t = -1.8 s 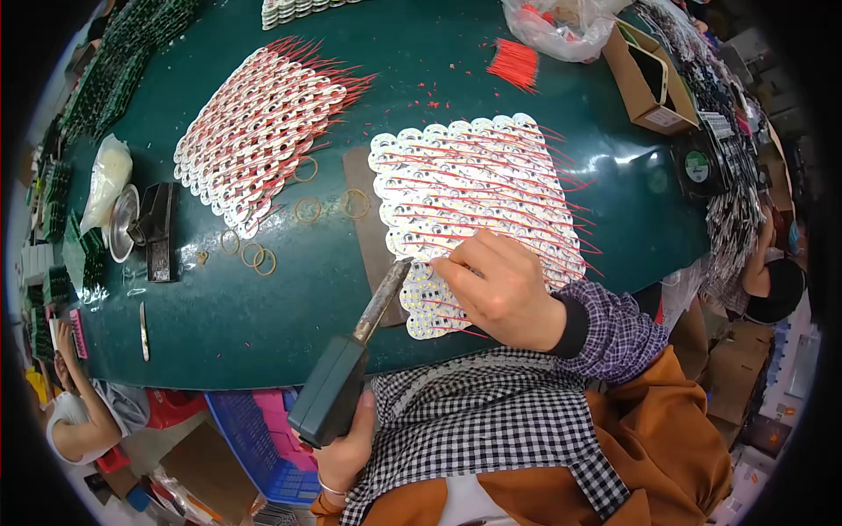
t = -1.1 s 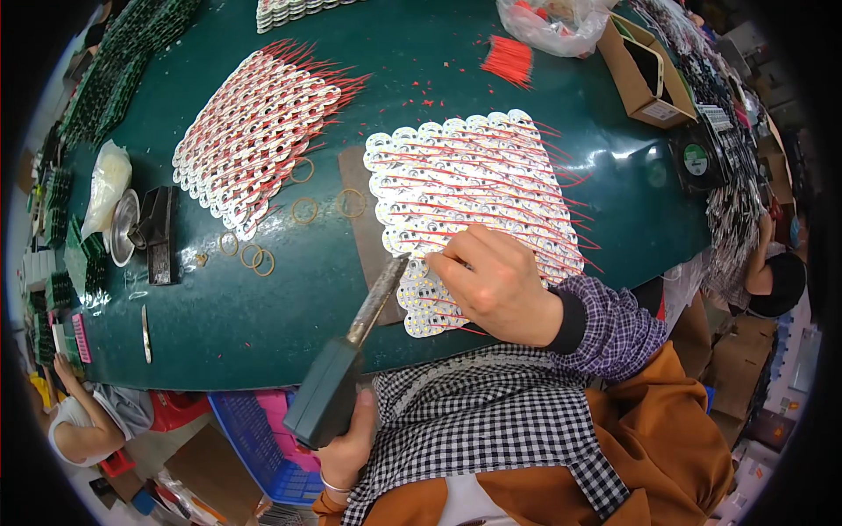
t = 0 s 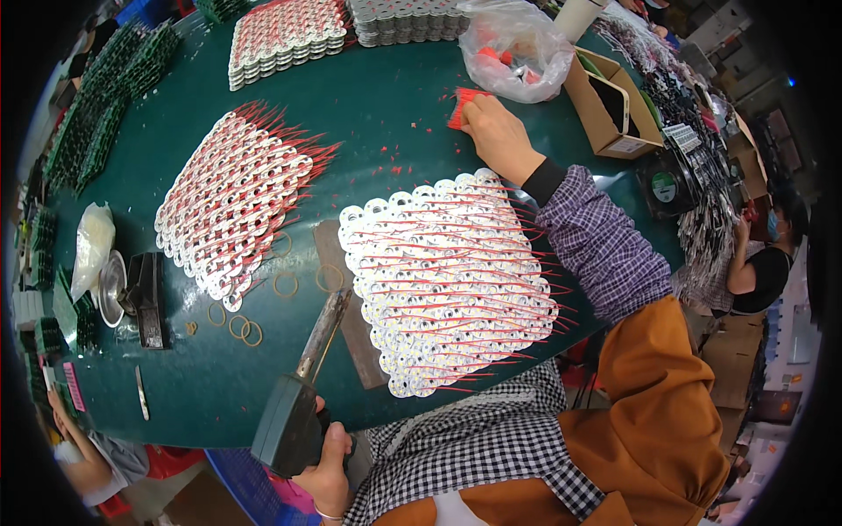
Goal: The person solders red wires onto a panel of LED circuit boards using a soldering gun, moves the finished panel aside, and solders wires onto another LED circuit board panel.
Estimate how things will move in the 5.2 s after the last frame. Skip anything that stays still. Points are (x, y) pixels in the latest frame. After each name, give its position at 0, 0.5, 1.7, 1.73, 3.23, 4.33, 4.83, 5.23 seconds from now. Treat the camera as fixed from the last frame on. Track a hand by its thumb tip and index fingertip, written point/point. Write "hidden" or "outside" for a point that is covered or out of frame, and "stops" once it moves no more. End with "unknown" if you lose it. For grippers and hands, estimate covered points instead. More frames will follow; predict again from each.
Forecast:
dark green soldering gun: (292, 409) (292, 423) (339, 436) (339, 436) (328, 458) (229, 490) (217, 454) (239, 416)
white LED panel covered with red wires: (445, 276) (445, 276) (445, 276) (445, 276) (445, 276) (221, 166) (232, 191) (232, 191)
left hand: (332, 426)/(291, 399) (335, 439)/(292, 412) (366, 456)/(351, 441) (366, 456)/(351, 441) (361, 471)/(338, 452) (265, 484)/(235, 472) (250, 453)/(218, 437) (300, 413)/(243, 382)
right hand: (470, 128)/(469, 121) (464, 178)/(457, 169) (434, 347)/(424, 342) (434, 348)/(424, 342) (439, 357)/(438, 355) (230, 265)/(188, 243) (445, 134)/(440, 121) (468, 127)/(469, 121)

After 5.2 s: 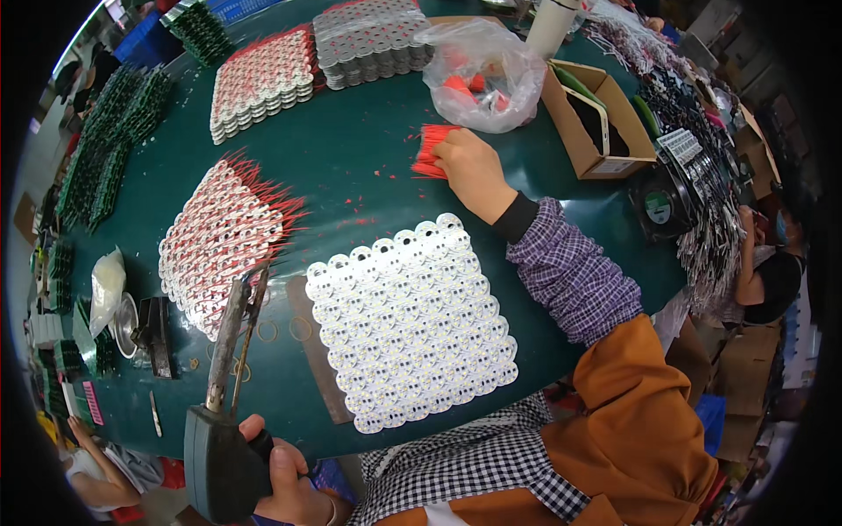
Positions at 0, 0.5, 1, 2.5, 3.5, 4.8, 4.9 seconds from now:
dark green soldering gun: (221, 444) (288, 376) (358, 328) (365, 335) (382, 337) (366, 346) (361, 350)
small bunch of red wires: (434, 154) (441, 157) (466, 241) (465, 244) (462, 253) stops
left hand: (266, 446)/(226, 418) (344, 398)/(298, 365) (405, 364)/(365, 328) (393, 361)/(372, 335) (408, 365)/(392, 354) (395, 375)/(380, 352) (390, 377)/(368, 349)
right hand: (439, 164)/(439, 158) (453, 168)/(446, 161) (487, 254)/(478, 236) (487, 257)/(476, 237) (484, 266)/(474, 247) stops

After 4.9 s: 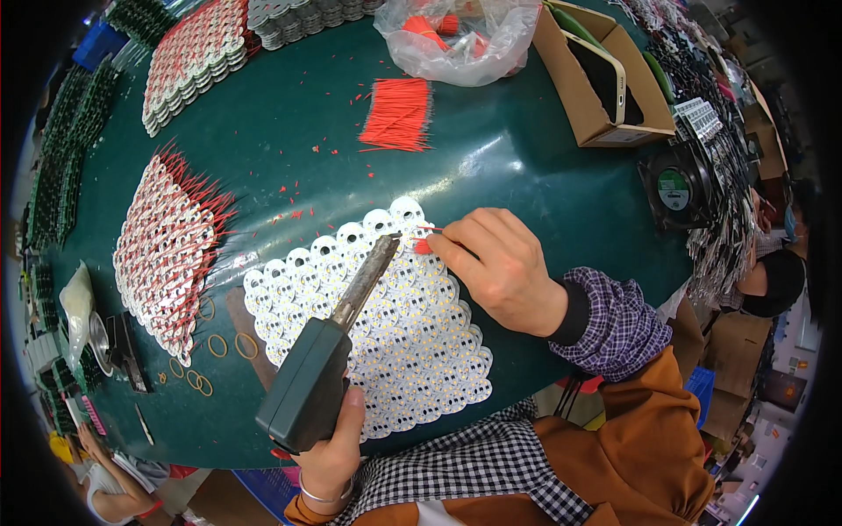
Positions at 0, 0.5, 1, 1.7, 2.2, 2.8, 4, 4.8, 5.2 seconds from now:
dark green soldering gun: (312, 367) (330, 371) (341, 367) (347, 365) (329, 378) (346, 366) (342, 378) (341, 377) (336, 383)
small bunch of red wires: (424, 246) (436, 263) (437, 263) (438, 261) (439, 263) (439, 263) (435, 272) stops
left hand: (346, 394)/(319, 366) (359, 401)/(335, 371) (366, 397)/(346, 370) (371, 398)/(357, 374) (362, 406)/(340, 376) (371, 397)/(356, 374) (365, 405)/(349, 383) (364, 405)/(353, 387) (363, 408)/(350, 390)
right hand: (454, 263)/(440, 240) (461, 275)/(455, 258) (465, 275)/(456, 258) (466, 274)/(455, 254) (463, 275)/(454, 255) (464, 272)/(459, 259) (458, 281)/(456, 268) (462, 286)/(449, 266) (462, 286)/(448, 266)

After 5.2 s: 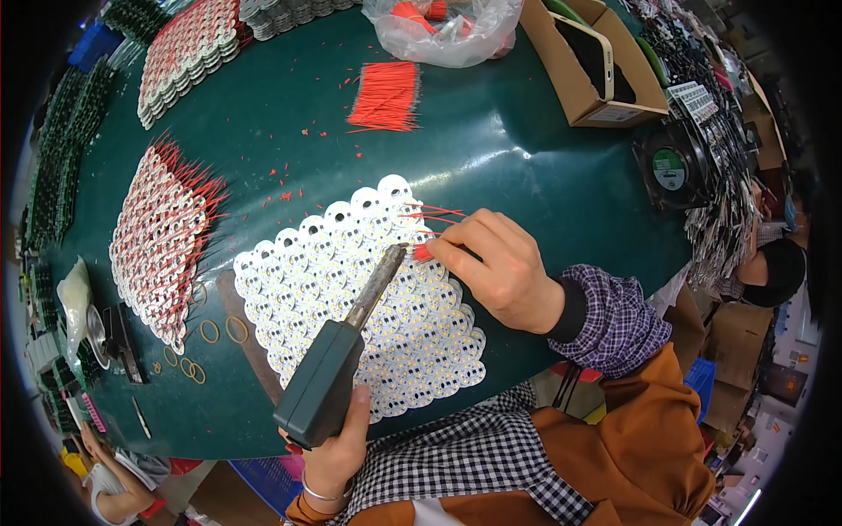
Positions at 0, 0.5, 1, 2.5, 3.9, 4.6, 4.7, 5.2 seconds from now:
dark green soldering gun: (326, 367) (329, 376) (345, 374) (330, 377) (323, 383) (344, 371) (335, 377) (335, 387)
small bunch of red wires: (424, 251) (437, 270) (438, 269) (434, 264) (438, 279) (431, 273) (431, 272) (433, 282)
left hand: (354, 393)/(340, 375) (360, 403)/(340, 375) (369, 403)/(350, 377) (363, 404)/(344, 376) (357, 407)/(327, 378) (369, 401)/(351, 379) (367, 406)/(352, 384) (363, 414)/(343, 384)
right hand: (452, 265)/(438, 244) (460, 280)/(458, 263) (463, 280)/(459, 264) (457, 274)/(452, 254) (465, 288)/(463, 273) (456, 283)/(446, 263) (458, 284)/(444, 262) (460, 294)/(448, 277)

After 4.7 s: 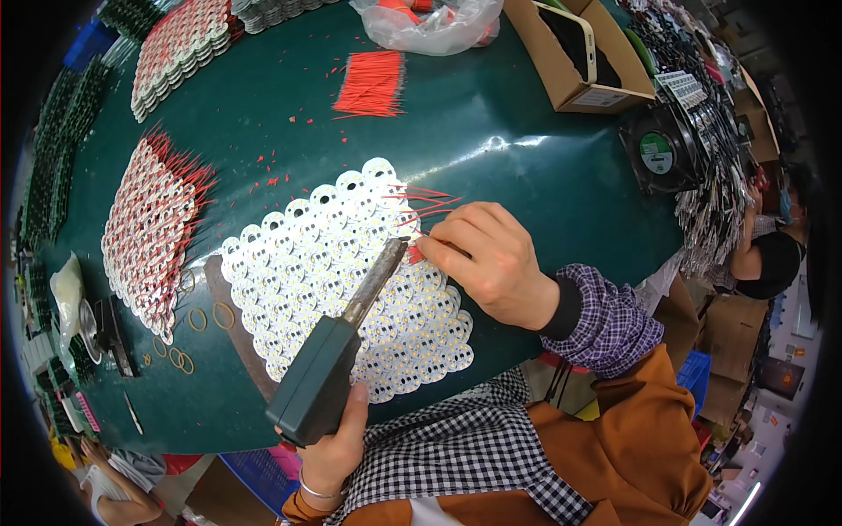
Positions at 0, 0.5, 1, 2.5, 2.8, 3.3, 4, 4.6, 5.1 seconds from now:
dark green soldering gun: (321, 363) (322, 373) (331, 370) (343, 388) (332, 396) (343, 395) (332, 408) (346, 394) (334, 413)
small bunch of red wires: (416, 254) (418, 264) (417, 267) (439, 278) (437, 287) stops
left hand: (354, 393)/(339, 370) (350, 401)/(329, 370) (355, 398)/(340, 376) (375, 412)/(360, 391) (368, 418)/(347, 389) (368, 419)/(350, 391) (365, 427)/(342, 401) (371, 416)/(360, 396) (366, 429)/(345, 401)
right hand: (443, 265)/(428, 243) (445, 275)/(433, 258) (442, 274)/(430, 257) (463, 286)/(456, 269) (461, 293)/(454, 274) (456, 296)/(447, 282) (457, 293)/(449, 279) (458, 294)/(444, 278) (458, 295)/(453, 282)

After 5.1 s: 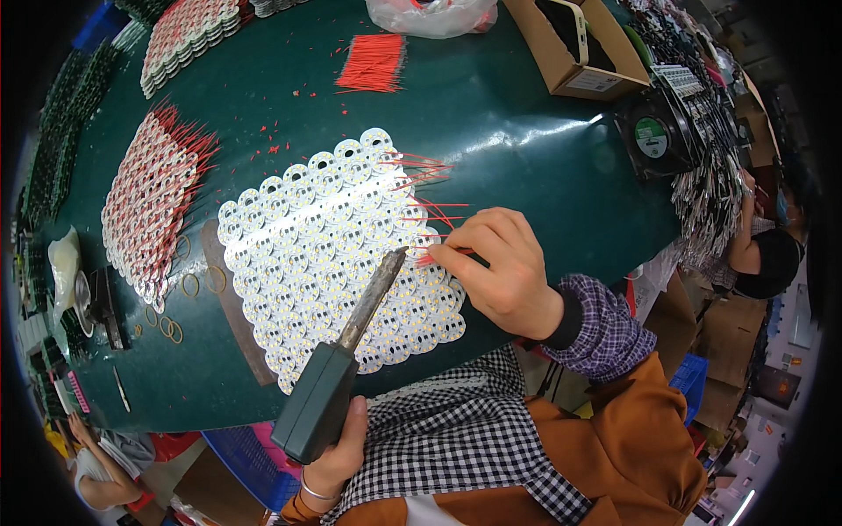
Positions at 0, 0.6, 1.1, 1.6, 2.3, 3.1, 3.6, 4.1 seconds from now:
dark green soldering gun: (321, 387) (341, 382) (347, 376) (330, 394) (341, 390) (339, 391) (329, 400) (348, 398)
small bunch of red wires: (426, 259) (434, 276) (434, 274) (433, 281) (429, 280) (428, 279) (441, 290) (447, 293)
left hand: (354, 406)/(332, 374) (363, 405)/(348, 376) (365, 398)/(356, 380) (360, 414)/(341, 385) (363, 413)/(347, 385) (363, 410)/(351, 392) (359, 418)/(340, 389) (372, 422)/(357, 395)
right hand: (451, 265)/(446, 249) (459, 280)/(450, 265) (461, 277)/(452, 263) (460, 286)/(452, 274) (457, 286)/(448, 278) (456, 285)/(448, 277) (470, 295)/(461, 286) (474, 300)/(463, 293)

